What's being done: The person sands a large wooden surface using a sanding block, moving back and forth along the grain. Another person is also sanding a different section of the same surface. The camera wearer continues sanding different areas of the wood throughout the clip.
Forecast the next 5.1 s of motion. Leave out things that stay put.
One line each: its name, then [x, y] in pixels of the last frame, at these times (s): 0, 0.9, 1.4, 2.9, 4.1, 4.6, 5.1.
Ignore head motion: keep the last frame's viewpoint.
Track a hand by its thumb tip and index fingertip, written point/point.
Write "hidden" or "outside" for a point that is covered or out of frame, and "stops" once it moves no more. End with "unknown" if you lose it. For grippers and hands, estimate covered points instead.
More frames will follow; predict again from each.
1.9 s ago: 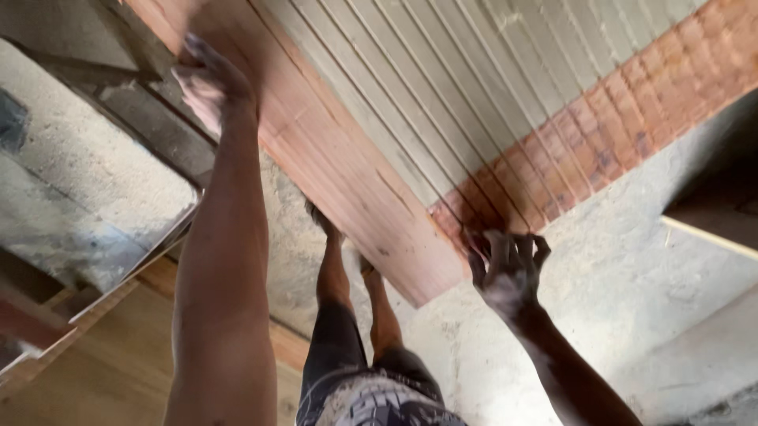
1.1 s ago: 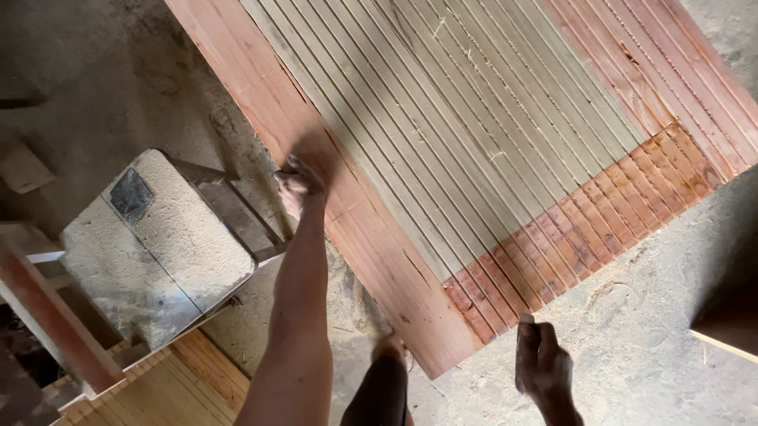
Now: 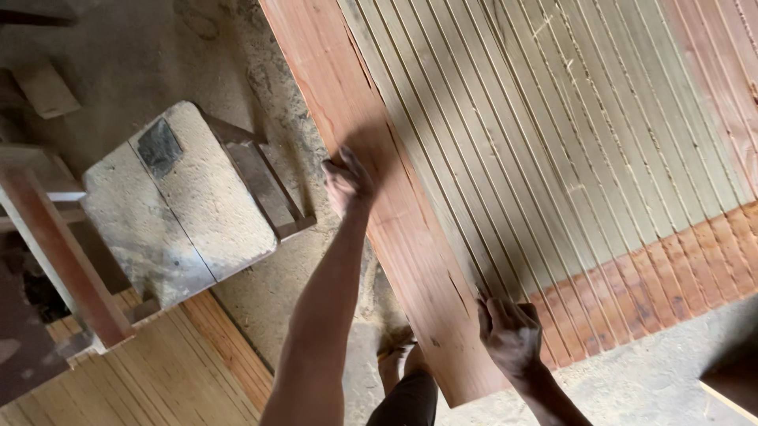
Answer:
small folded sandpaper block: [481, 296] [393, 86] [470, 258] [467, 266] [511, 344] [502, 331] [461, 245]
left hand: [345, 143]/[335, 160] [343, 141]/[339, 160] [340, 142]/[334, 160] [346, 145]/[323, 158] [338, 143]/[321, 151] [339, 137]/[325, 143] [340, 135]/[321, 150]
right hand: [480, 299]/[489, 310] [392, 90]/[401, 97] [471, 267]/[472, 267] [462, 264]/[459, 262] [515, 345]/[517, 357] [498, 324]/[502, 335] [460, 244]/[468, 262]

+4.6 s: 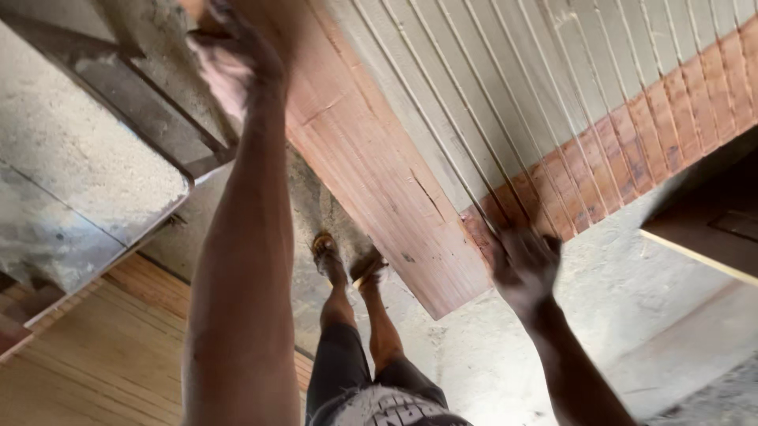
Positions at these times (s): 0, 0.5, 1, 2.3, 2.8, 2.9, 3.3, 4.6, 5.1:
small folded sandpaper block: [493, 234] [430, 135] [367, 40] outside outside outside outside hidden hidden
left hand: outside/[203, 22] outside/[196, 30] outside/[216, 38] outside outside outside outside unknown
right hand: [487, 227]/[494, 239] [428, 133]/[442, 156] [373, 53]/[377, 41] outside outside outside outside unknown

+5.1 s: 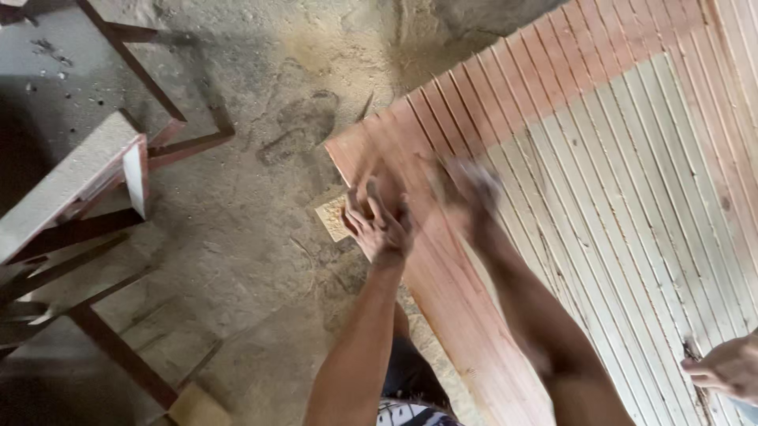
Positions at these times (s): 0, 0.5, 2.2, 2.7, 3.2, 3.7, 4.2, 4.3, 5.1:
small folded sandpaper block: [436, 166] [381, 59] [452, 146] [478, 162] [455, 150] [503, 271] [456, 161] [494, 238] [515, 281]
left hand: [403, 189]/[367, 172] [400, 186]/[367, 167] [445, 138]/[445, 124] [470, 161]/[467, 144] [452, 148]/[450, 133] [493, 253]/[494, 250] [456, 164]/[453, 158] [494, 233]/[493, 231] [517, 275]/[511, 270]
right hand: [437, 149]/[438, 149] [384, 49]/[392, 58] unknown

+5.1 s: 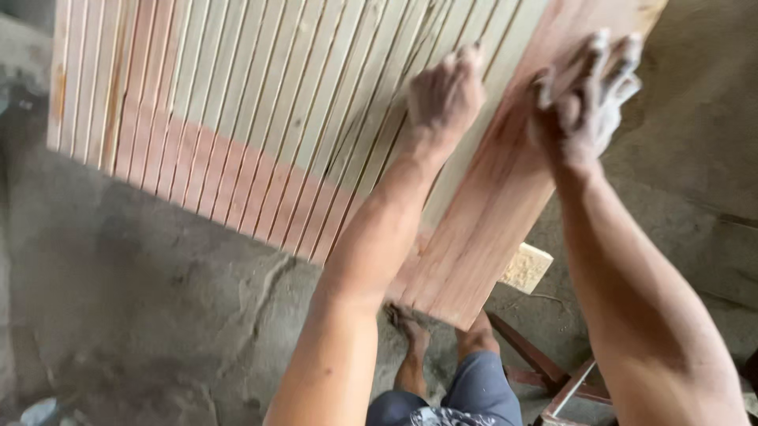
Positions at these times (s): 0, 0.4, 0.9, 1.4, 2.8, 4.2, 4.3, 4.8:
small folded sandpaper block: [476, 50] [387, 245] [376, 268] [389, 242] [455, 126] outside outside outside
left hand: [468, 55]/[465, 64] [383, 256]/[386, 252] [373, 259]/[373, 242] [390, 246]/[390, 227] [452, 120]/[450, 115] outside outside outside
right hand: [549, 79]/[600, 37] [547, 85]/[600, 47] [560, 74]/[608, 49] [559, 88]/[601, 60] [559, 73]/[628, 14] outside outside outside

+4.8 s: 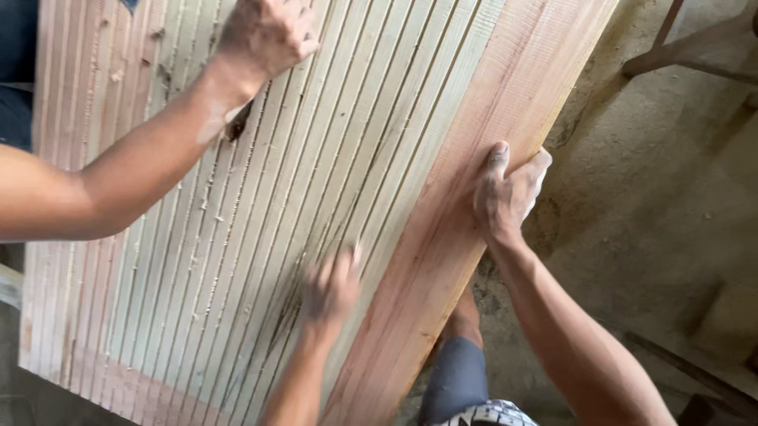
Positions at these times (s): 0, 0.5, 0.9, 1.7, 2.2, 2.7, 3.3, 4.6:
small folded sandpaper block: [356, 251] [350, 258] [409, 119] [408, 119] outside outside outside outside
left hand: [354, 254]/[352, 251] [349, 256]/[347, 256] [399, 132]/[396, 135] [403, 124]/[400, 117] outside outside outside outside
right hand: [499, 147]/[528, 150] [498, 142]/[533, 140] [497, 153]/[538, 147] outside outside outside outside outside

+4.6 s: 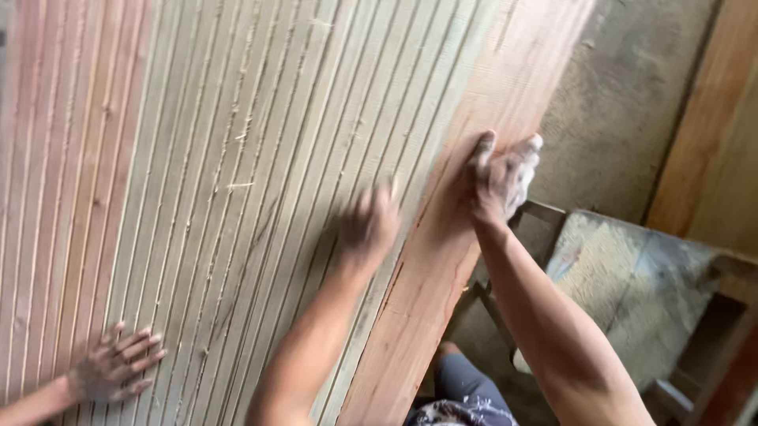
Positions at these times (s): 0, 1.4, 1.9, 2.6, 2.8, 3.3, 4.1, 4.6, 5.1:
small folded sandpaper block: [394, 187] outside outside outside outside outside outside outside outside
left hand: [388, 196]/[385, 186] outside outside outside outside outside outside outside outside
right hand: [487, 136]/[538, 142] outside outside outside outside outside outside outside outside

